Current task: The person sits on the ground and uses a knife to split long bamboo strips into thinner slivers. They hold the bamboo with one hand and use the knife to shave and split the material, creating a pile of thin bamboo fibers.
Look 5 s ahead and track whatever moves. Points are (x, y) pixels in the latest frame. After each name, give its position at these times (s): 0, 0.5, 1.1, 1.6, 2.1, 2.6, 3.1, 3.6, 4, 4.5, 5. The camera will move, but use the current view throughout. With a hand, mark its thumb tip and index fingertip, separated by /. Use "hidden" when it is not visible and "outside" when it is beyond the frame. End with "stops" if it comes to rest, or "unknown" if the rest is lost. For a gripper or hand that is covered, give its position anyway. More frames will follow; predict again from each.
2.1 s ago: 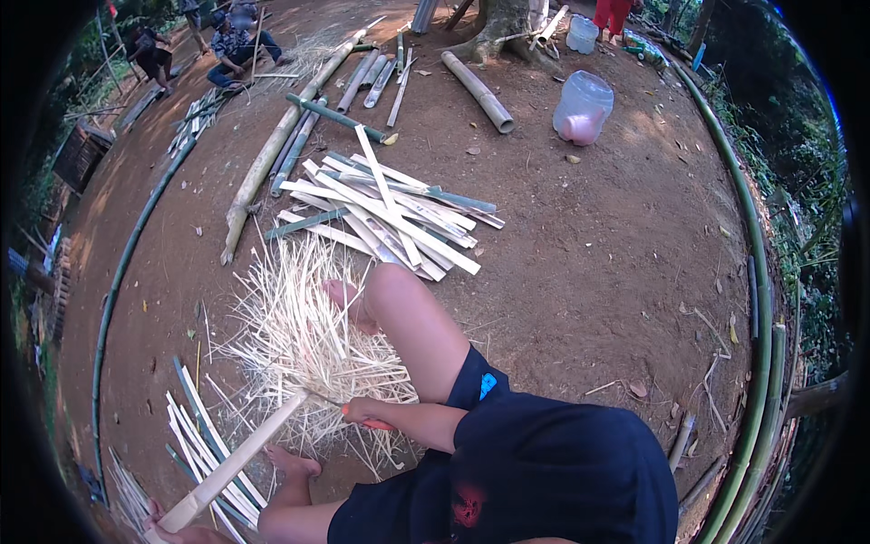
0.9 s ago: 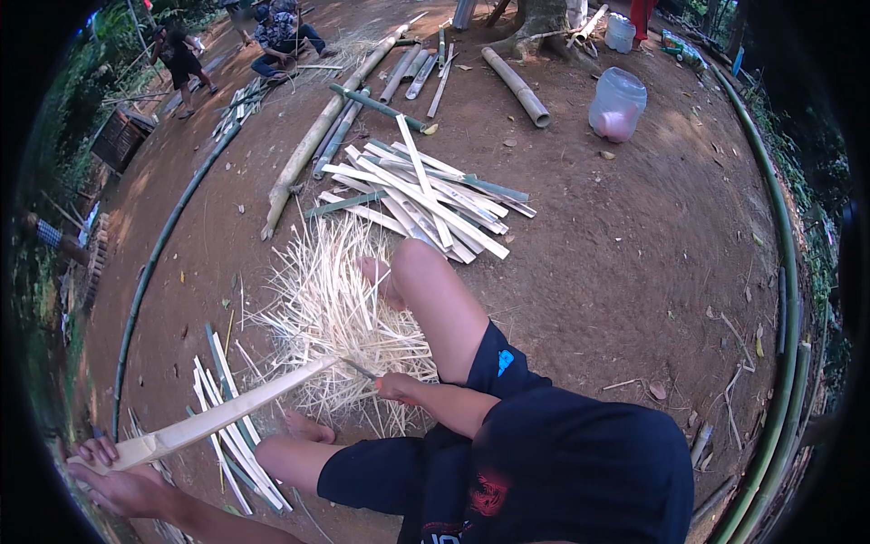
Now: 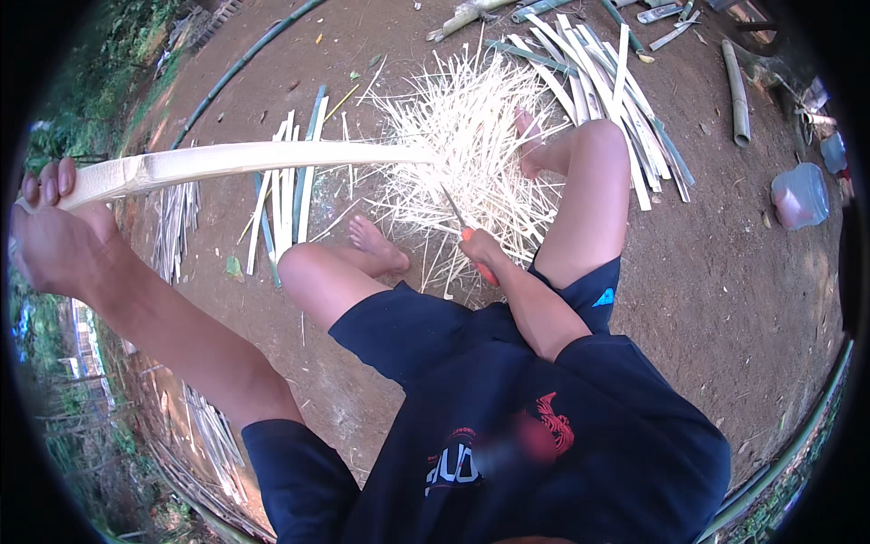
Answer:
orange-handled knife: (465, 231) (493, 182) (506, 112) (494, 120) (508, 106) (541, 152) (606, 158) (693, 176) (703, 178) (706, 191) (708, 194)
long pale bamboo strip: (231, 159) (285, 152) (295, 66) (322, 54) (346, 100) (387, 65) (421, 74) (428, 42) (413, 43) (415, 30) (482, 13)
right hand: (460, 242)/(471, 250) (490, 169)/(491, 176) (509, 112)/(508, 121) (492, 123)/(495, 134) (511, 109)/(507, 120) (530, 148)/(527, 160) (612, 132)/(604, 139) (715, 161)/(703, 160) (730, 178)/(719, 173) (729, 193)/(721, 188) (730, 194)/(722, 190)

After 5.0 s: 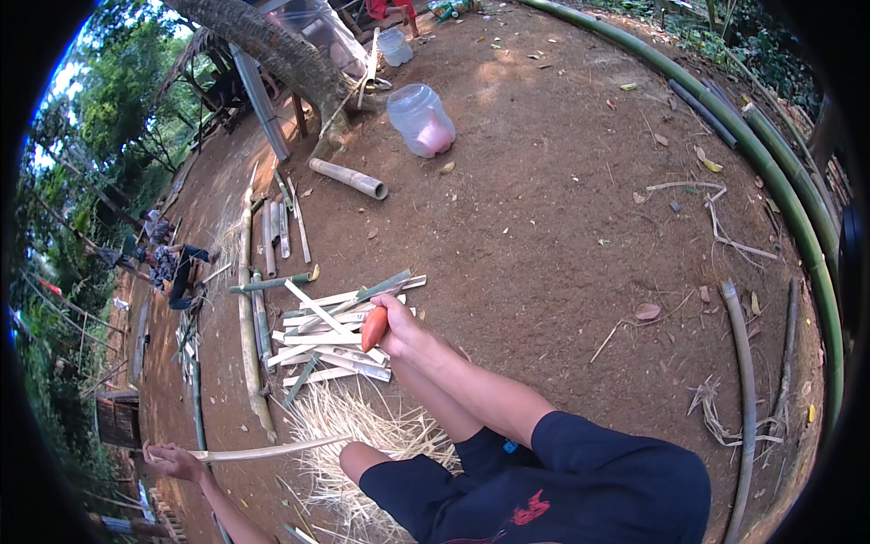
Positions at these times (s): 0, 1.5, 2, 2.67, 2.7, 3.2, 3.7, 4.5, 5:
orange-handled knife: (375, 322) (352, 349) stops
long pale bamboo strip: (245, 454) (256, 459) (261, 458) stops
left hand: (149, 447)/(147, 440) (165, 448)/(163, 439) (170, 447)/(170, 439) stops
right hand: (372, 299)/(374, 302) (346, 325)/(346, 330) stops

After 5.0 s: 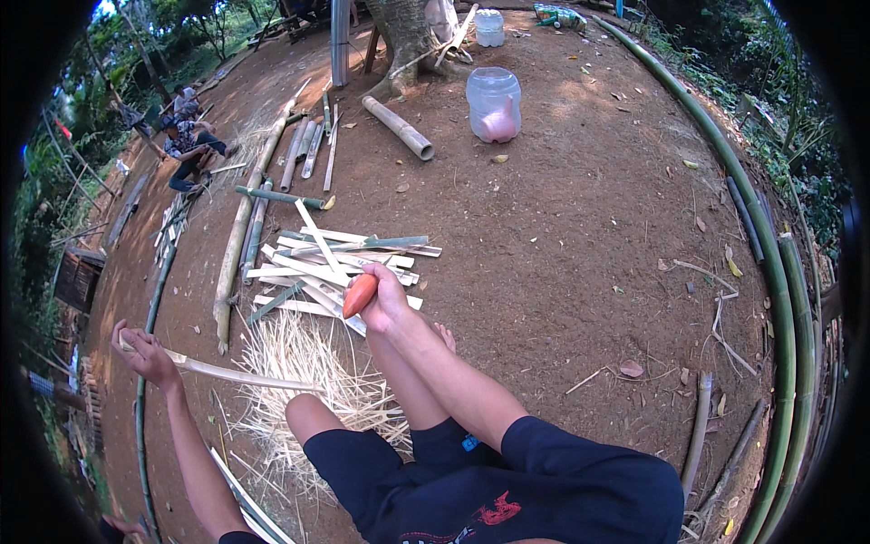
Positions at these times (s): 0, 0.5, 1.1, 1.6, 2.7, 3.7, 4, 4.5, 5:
orange-handled knife: (362, 291) (361, 292) (361, 292) (361, 291) (344, 301) (335, 306) stops
long pale bamboo strip: (222, 373) (221, 373) (220, 374) (219, 375) (213, 392) stops
left hand: (125, 330)/(126, 319) (124, 331)/(125, 321) (124, 332)/(125, 322) (123, 333)/(125, 323) (109, 366)/(109, 356) (110, 381)/(109, 371) stops
right hand: (367, 264)/(361, 269) (367, 265)/(361, 269) (366, 264)/(360, 270) (367, 265)/(360, 270) (346, 275)/(343, 279) (335, 282)/(334, 285) stops

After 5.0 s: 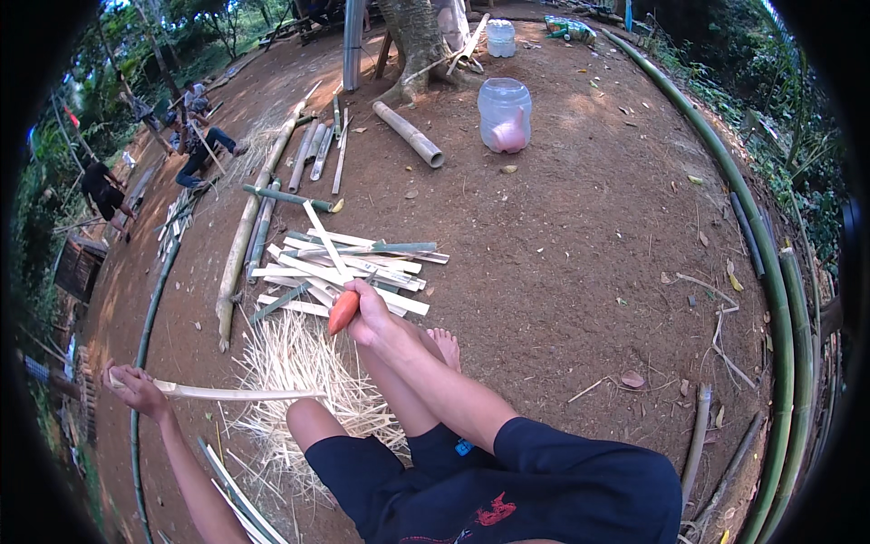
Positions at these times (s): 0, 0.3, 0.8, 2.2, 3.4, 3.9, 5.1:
orange-handled knife: (345, 307) (346, 308) hidden (271, 353) (268, 501) (288, 522) (338, 441)
long pale bamboo strip: (217, 394) (217, 393) (217, 393) (210, 417) (207, 509) (217, 527) (261, 526)
left hand: (114, 367)/(112, 359) (114, 365)/(112, 357) (114, 365)/(114, 357) (116, 419)/(113, 409) (156, 536)/(151, 527) outside outside

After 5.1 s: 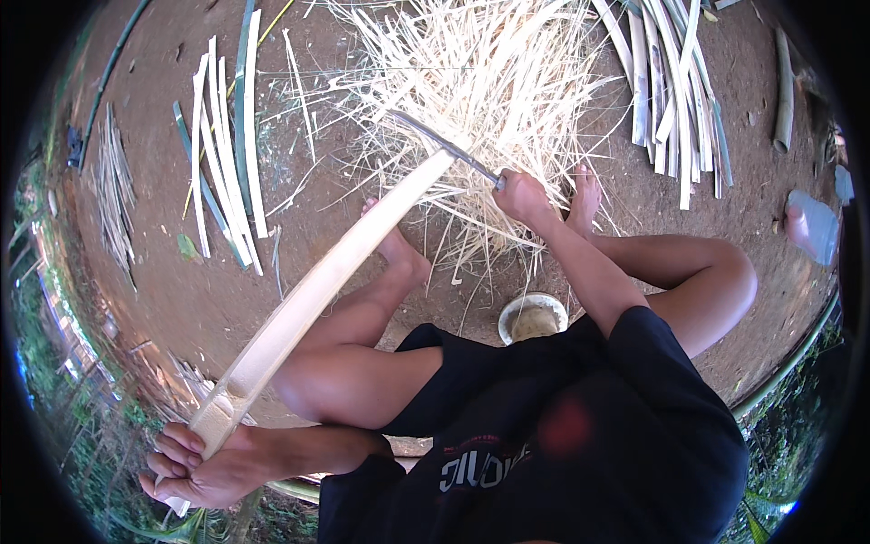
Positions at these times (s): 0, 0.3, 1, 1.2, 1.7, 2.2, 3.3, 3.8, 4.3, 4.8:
orange-handled knife: (483, 171) (495, 169) (382, 264) (431, 222) (458, 191) (442, 203) (430, 220) (464, 199) (446, 193) (472, 174)
long pale bamboo strip: (310, 296) (314, 284) (310, 319) (311, 328) (310, 318) (319, 291) (294, 308) (289, 302) (292, 260) (276, 240)
left hand: (154, 488)/(146, 471) (146, 489)/(140, 467) (181, 531)/(155, 490) (183, 530)/(161, 491) (175, 519)/(158, 487) (157, 496)/(150, 476) (140, 504)/(122, 470) (130, 491)/(121, 465) (102, 451)/(94, 427) (74, 382)/(72, 376)
right hand: (497, 193)/(502, 189) (505, 188)/(510, 184) (437, 268)/(434, 258) (455, 248)/(457, 237) (480, 213)/(482, 204) (479, 209)/(481, 202) (450, 244)/(452, 233) (483, 221)/(490, 216) (474, 205)/(480, 200) (489, 194)/(494, 188)

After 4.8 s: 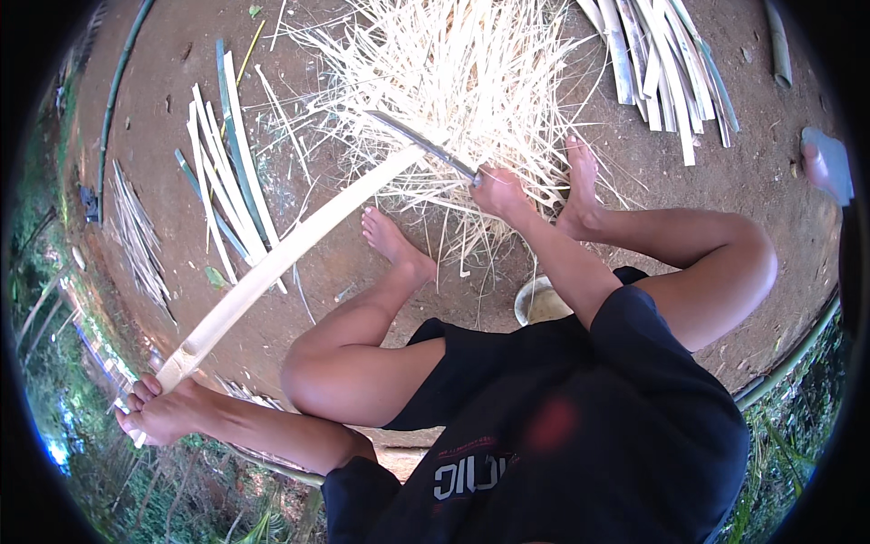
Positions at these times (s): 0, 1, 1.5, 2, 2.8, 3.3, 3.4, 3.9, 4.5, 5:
orange-handled knife: (459, 167) (483, 174) (374, 253) (388, 228) (413, 198) (462, 152) (470, 154) (487, 171) (388, 246) (452, 178)
long pale bamboo strip: (272, 268) (253, 301) (261, 357) (265, 345) (283, 305) (282, 295) (286, 299) (278, 328) (284, 339) (283, 317)
left hand: (117, 408)/(116, 404) (141, 468)/(129, 440) (177, 518)/(154, 484) (176, 508)/(161, 477) (159, 473)/(157, 460) (157, 463)/(155, 450) (158, 464)/(157, 449) (162, 498)/(158, 482) (180, 509)/(169, 488) (166, 484)/(163, 466)
right hand: (479, 184)/(484, 177) (482, 202)/(488, 205) (400, 274)/(393, 256) (421, 247)/(421, 236) (453, 199)/(455, 193) (481, 173)/(485, 161) (484, 173)/(488, 164) (501, 193)/(509, 189) (429, 255)/(424, 240) (472, 202)/(476, 196)

